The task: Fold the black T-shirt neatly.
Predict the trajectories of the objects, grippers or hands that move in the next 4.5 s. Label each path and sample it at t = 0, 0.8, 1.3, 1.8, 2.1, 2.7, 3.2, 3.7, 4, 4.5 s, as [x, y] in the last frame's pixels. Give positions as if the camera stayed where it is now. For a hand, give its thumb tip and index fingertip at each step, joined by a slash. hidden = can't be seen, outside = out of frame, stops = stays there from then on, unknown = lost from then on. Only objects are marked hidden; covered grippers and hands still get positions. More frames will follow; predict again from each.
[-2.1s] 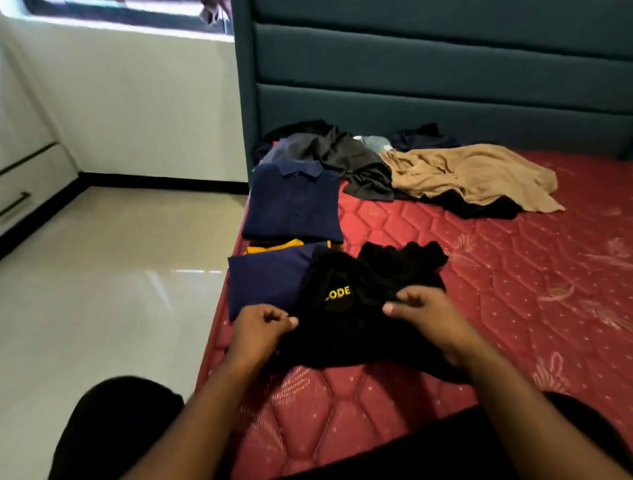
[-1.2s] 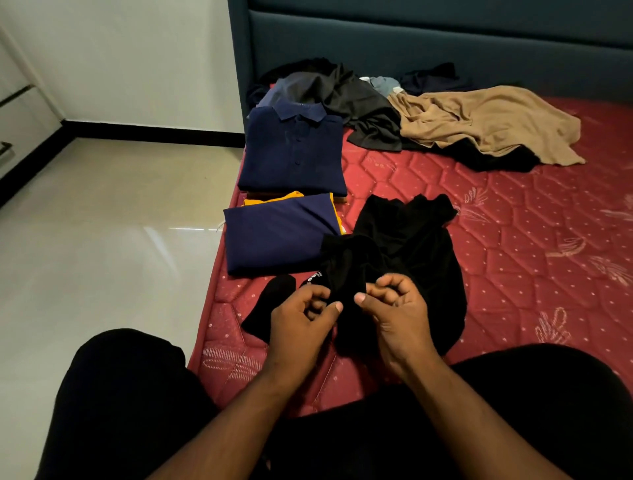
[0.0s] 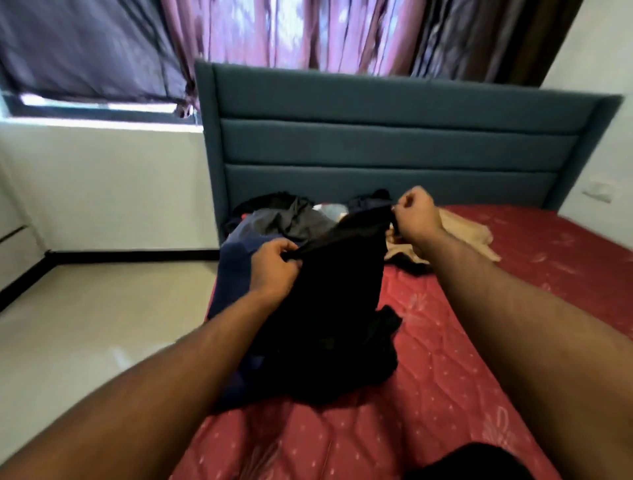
black T-shirt with logo: [331, 312] [390, 133] [446, 169] [406, 150] [398, 154] [436, 229] [435, 211] [445, 187] [449, 183] [460, 165]
left hand: [298, 265]/[300, 255] outside outside outside [394, 8]/[362, 22] [382, 166]/[376, 110] [403, 173]/[393, 168] [428, 177]/[429, 168] [451, 148]/[444, 134] [434, 106]/[431, 91]
right hand: [396, 210]/[399, 205] outside outside outside outside outside outside outside outside outside

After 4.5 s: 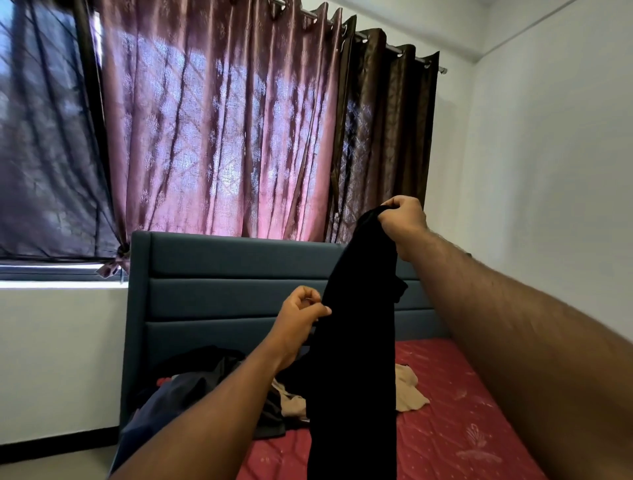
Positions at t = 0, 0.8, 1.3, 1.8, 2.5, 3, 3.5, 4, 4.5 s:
black T-shirt with logo: [354, 356] [312, 373] [381, 336] [377, 349] outside outside outside outside outside
left hand: [329, 310]/[324, 302] [284, 291]/[290, 286] [357, 322]/[360, 300] [315, 307]/[323, 301] outside outside outside outside outside
right hand: [384, 217]/[377, 211] [344, 294]/[350, 286] [365, 239]/[353, 240] [397, 250]/[388, 250] outside outside outside outside outside

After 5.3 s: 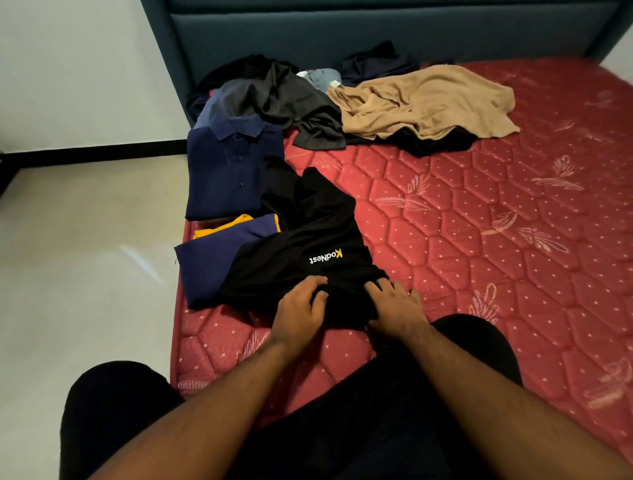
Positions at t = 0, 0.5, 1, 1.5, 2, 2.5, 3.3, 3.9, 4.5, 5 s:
black T-shirt with logo: [312, 252] [347, 170] [312, 54] outside outside [397, 209] [370, 269] [377, 272] [378, 263] [360, 318]
left hand: [321, 291]/[325, 280] [293, 116]/[296, 101] outside unknown
right hand: [371, 320]/[367, 286] [432, 109]/[437, 111] outside unknown

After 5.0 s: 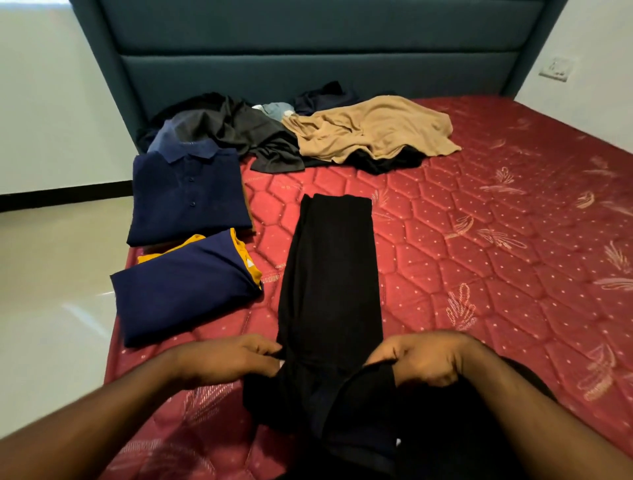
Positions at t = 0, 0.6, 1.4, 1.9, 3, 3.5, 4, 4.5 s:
black T-shirt with logo: [331, 327] [337, 261] [327, 266] [315, 291] [193, 288] [203, 286] [182, 283] [182, 283]
left hand: [285, 371]/[290, 383] [320, 224]/[307, 207] [290, 313]/[287, 308] [262, 249]/[262, 237] [131, 290]/[114, 262] [186, 265]/[173, 235] [308, 199]/[301, 173] [307, 192]/[299, 181]
right hand: [370, 391]/[357, 392] [368, 247]/[374, 238] [372, 316]/[354, 308] [361, 233]/[367, 222] [211, 265]/[220, 232] [200, 257]/[198, 233] [312, 195]/[320, 194] [351, 158]/[351, 153]

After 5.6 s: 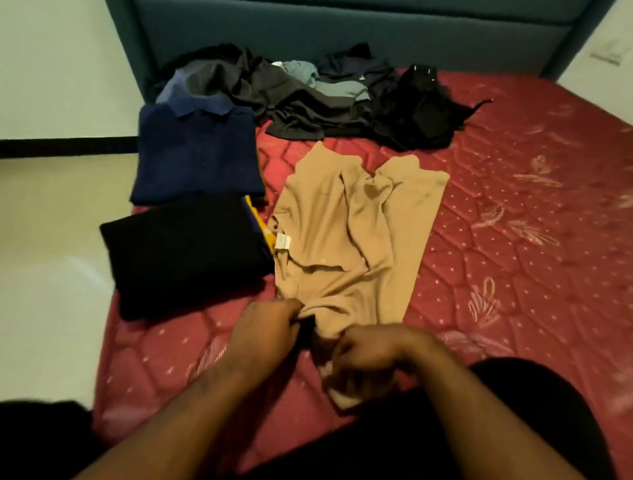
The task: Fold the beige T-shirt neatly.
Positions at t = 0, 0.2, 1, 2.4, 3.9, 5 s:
beige T-shirt: [351, 247] [344, 293] [328, 307] [321, 229] [304, 246] [347, 77]
left hand: [298, 321]/[299, 319] [255, 383]/[272, 373] [243, 367]/[239, 371] [122, 190]/[107, 167] [217, 310]/[214, 292] outside
right hand: [329, 374]/[337, 383] [323, 427]/[354, 449] [284, 378]/[279, 377] [517, 230]/[559, 206] [408, 304]/[409, 308] outside/[618, 10]

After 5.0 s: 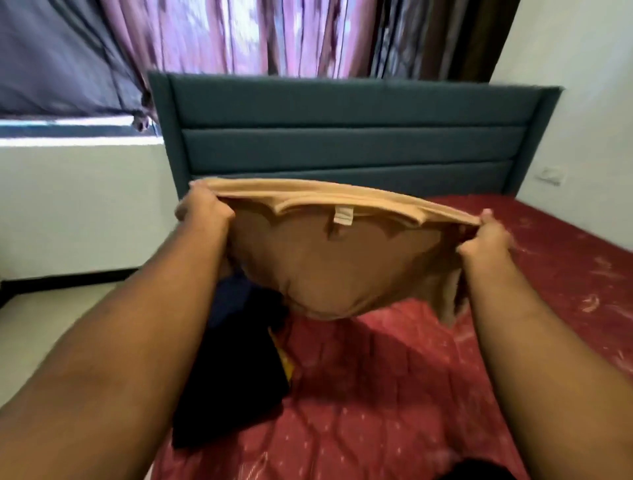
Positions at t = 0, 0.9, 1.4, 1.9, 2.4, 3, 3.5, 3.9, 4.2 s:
beige T-shirt: [336, 252] [340, 337] [337, 341] [343, 337] [372, 303] [354, 204] [382, 138] [416, 121] [380, 171]
left hand: [206, 185]/[207, 193] [337, 359]/[338, 350] [332, 377]/[337, 367] [346, 368]/[366, 345] [367, 245]/[379, 237] [324, 82]/[331, 75] outside outside [315, 41]/[299, 43]
right hand: [477, 211]/[477, 224] [343, 361]/[338, 359] [343, 384]/[330, 370] [359, 370]/[343, 369] [383, 346]/[382, 345] [418, 144]/[422, 139] outside outside [474, 19]/[477, 38]

